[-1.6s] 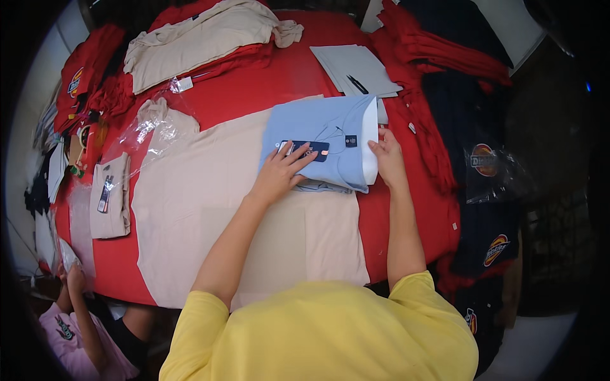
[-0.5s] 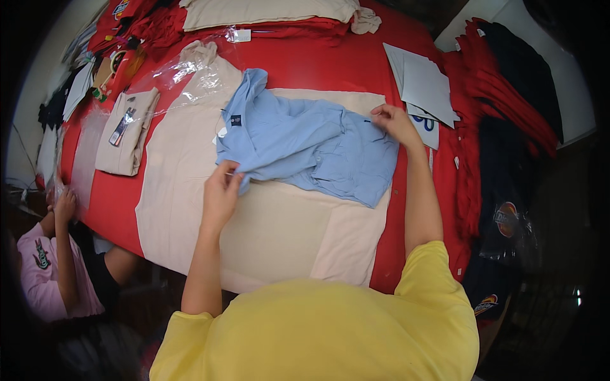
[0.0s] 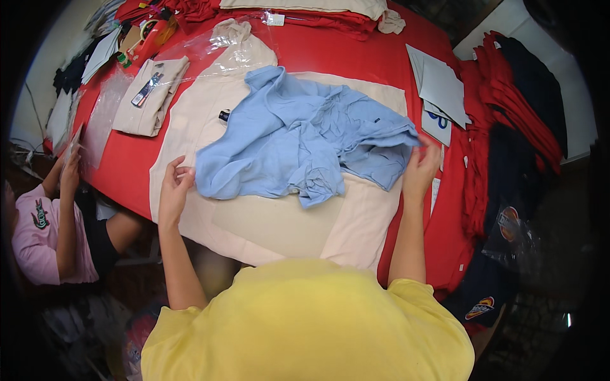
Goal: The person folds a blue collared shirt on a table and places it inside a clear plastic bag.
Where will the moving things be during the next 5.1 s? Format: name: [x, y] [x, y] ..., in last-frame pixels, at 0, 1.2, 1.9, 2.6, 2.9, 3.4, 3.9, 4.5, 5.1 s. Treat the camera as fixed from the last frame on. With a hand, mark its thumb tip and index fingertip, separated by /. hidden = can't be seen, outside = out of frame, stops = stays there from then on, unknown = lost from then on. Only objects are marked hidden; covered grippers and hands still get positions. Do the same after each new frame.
light blue collared shirt: [305, 141] [282, 120] [275, 116] [251, 31] outside [305, 159] [295, 175] [298, 168] [290, 166]
tan cardboard folding board: [274, 226] [275, 207] [400, 226] stops
left hand: [192, 172]/[187, 165] [184, 156]/[175, 140] [177, 148]/[176, 132] unknown
right hand: [407, 149]/[409, 141] [332, 194]/[351, 183] [413, 158]/[410, 136] [530, 59]/[521, 40] unknown

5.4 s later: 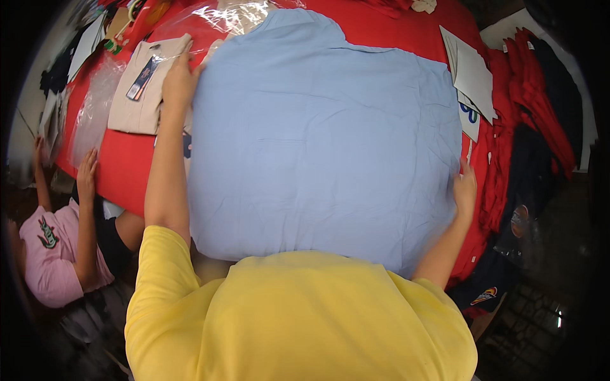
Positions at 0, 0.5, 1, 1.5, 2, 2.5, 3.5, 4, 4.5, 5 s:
light blue collared shirt: [319, 152] [328, 157] [328, 157] [344, 158] [324, 157] [325, 168] [323, 168] [323, 168] [323, 168] [309, 143]
tan cardboard folding board: [438, 229] [450, 236] [552, 212] [237, 160] [241, 144] [242, 143] [238, 143] [244, 143] [248, 143] [254, 158]
left hand: [201, 66]/[190, 56] [294, 152]/[287, 119] [303, 197]/[298, 172] [188, 187]/[184, 188] [185, 191]/[183, 184] [179, 194]/[177, 183] [239, 185]/[231, 168] [273, 184]/[265, 158] [259, 152]/[241, 119] [257, 157]/[234, 123]
right hand: [451, 173]/[459, 158] [460, 230]/[465, 223] [550, 260]/[556, 245] [304, 106]/[304, 98] [296, 99]/[299, 95] [296, 96]/[297, 92] [295, 99]/[297, 93] [295, 101]/[298, 94] [293, 92]/[296, 84] [306, 44]/[304, 36]

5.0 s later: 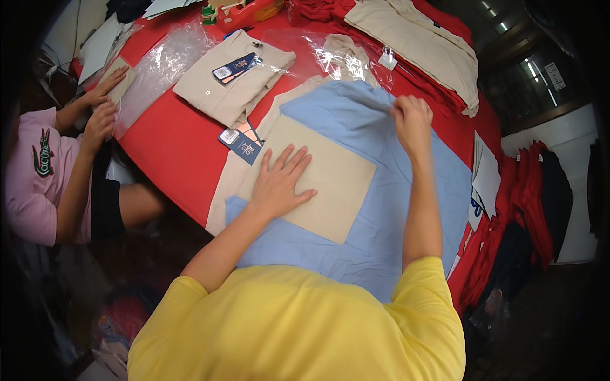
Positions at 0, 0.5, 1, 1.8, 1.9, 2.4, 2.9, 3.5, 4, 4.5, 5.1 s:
light blue collared shirt: [376, 200] [357, 215] [356, 228] [368, 246] [367, 245] [352, 241] [353, 245] [349, 251] [340, 247] [334, 243] [354, 209]
left hand: [313, 194]/[306, 156] [283, 173]/[283, 139] [284, 180]/[296, 162] [278, 180]/[294, 169] [276, 180]/[293, 169] [274, 183]/[291, 175] [289, 190]/[304, 178] [297, 194]/[305, 167] [284, 189]/[291, 175] [287, 191]/[288, 184] [276, 172]/[287, 155]
right hand: [392, 119]/[394, 112] [292, 163]/[292, 138] [415, 181]/[406, 163] [449, 245]/[452, 236] [445, 230]/[451, 222] [448, 234]/[459, 226] [292, 310]/[291, 302] [420, 258]/[423, 252] [288, 298]/[293, 294] [325, 296]/[317, 281] [321, 215]/[316, 207]

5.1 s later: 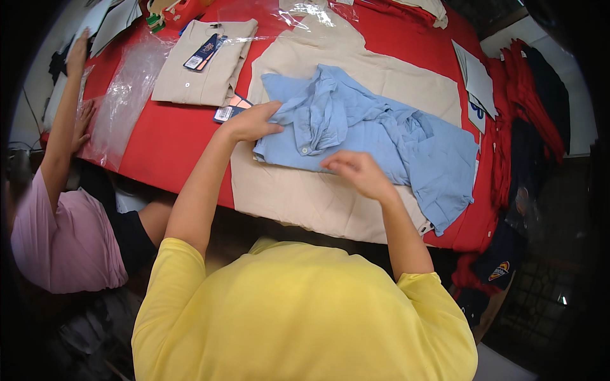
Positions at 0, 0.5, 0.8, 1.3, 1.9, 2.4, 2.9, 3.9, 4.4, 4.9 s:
light blue collared shirt: [367, 138] [365, 141] [366, 137] [368, 138] [370, 139] [374, 136] [376, 140] [398, 150] [395, 150] [379, 145]
left hand: [281, 131]/[285, 112] [263, 153]/[254, 142] [258, 161]/[249, 161] [253, 156]/[247, 148] [258, 150]/[248, 129] [283, 122]/[279, 103] [282, 110]/[286, 100] [288, 104]/[284, 91] [291, 99]/[282, 81] [277, 95]/[280, 87]
right hand: [339, 153]/[331, 148] [308, 145]/[323, 118] [310, 143]/[323, 119] [313, 140]/[324, 120] [311, 141]/[323, 122] [319, 133]/[330, 112] [346, 126]/[347, 114] [433, 235]/[440, 228] [471, 147]/[473, 145] [452, 144]/[460, 134]

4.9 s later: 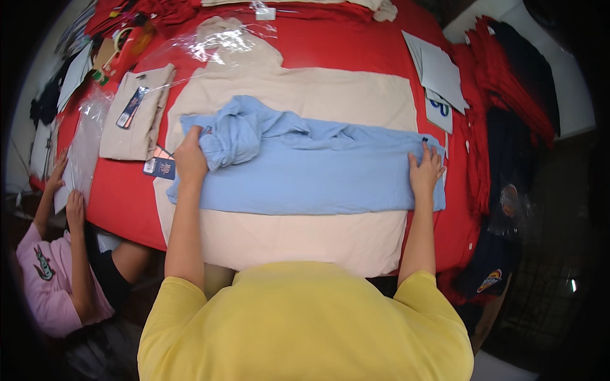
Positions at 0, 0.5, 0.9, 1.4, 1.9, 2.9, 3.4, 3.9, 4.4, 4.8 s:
light blue collared shirt: [310, 171] [278, 171] [290, 170] [293, 171] [293, 168] [306, 170] [317, 165] [318, 168] stops
left hand: [197, 138]/[200, 128] [213, 133]/[209, 129] [210, 137]/[208, 125] [207, 147]/[208, 145] [207, 146]/[207, 145] [207, 146]/[208, 146] [257, 163]/[267, 151] [341, 183]/[346, 152] [341, 185]/[346, 155] [341, 186]/[348, 159]
right hand: [408, 152]/[418, 138] [268, 142]/[245, 138] [348, 210]/[352, 198] [346, 179]/[337, 167] [358, 178]/[349, 157] [303, 172]/[317, 147] [429, 193]/[447, 196] [434, 188]/[445, 187] [466, 174]/[461, 169] [424, 196]/[427, 209]

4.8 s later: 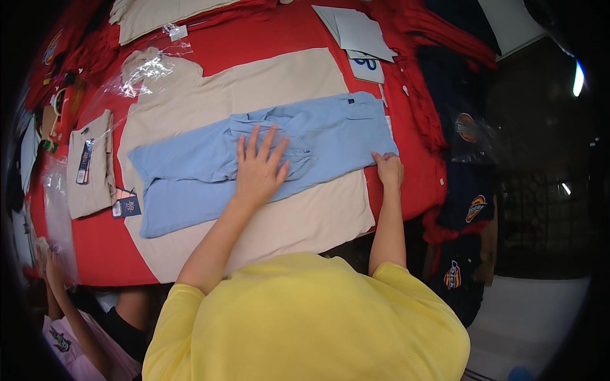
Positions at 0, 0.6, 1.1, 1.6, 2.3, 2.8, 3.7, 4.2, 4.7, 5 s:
light blue collared shirt: [267, 160] [225, 165] [224, 166] [227, 167] [234, 167] [227, 167] [181, 180] [182, 182] [231, 163] [239, 165]
left hand: [290, 165]/[287, 139] [241, 159]/[233, 142] [245, 161]/[233, 158] [260, 150]/[257, 134] [273, 160]/[265, 127] [271, 160]/[262, 143] [153, 175]/[139, 179] [146, 177]/[139, 183] [207, 207]/[197, 210] [211, 197]/[198, 190]
right hand: [379, 150]/[387, 162] [277, 182]/[273, 173] [290, 154]/[289, 148] [321, 139]/[315, 133] [313, 142]/[313, 144] [305, 152]/[304, 144] [224, 180]/[218, 168] [226, 206]/[222, 196] [265, 119]/[250, 107] [251, 115]/[239, 105]

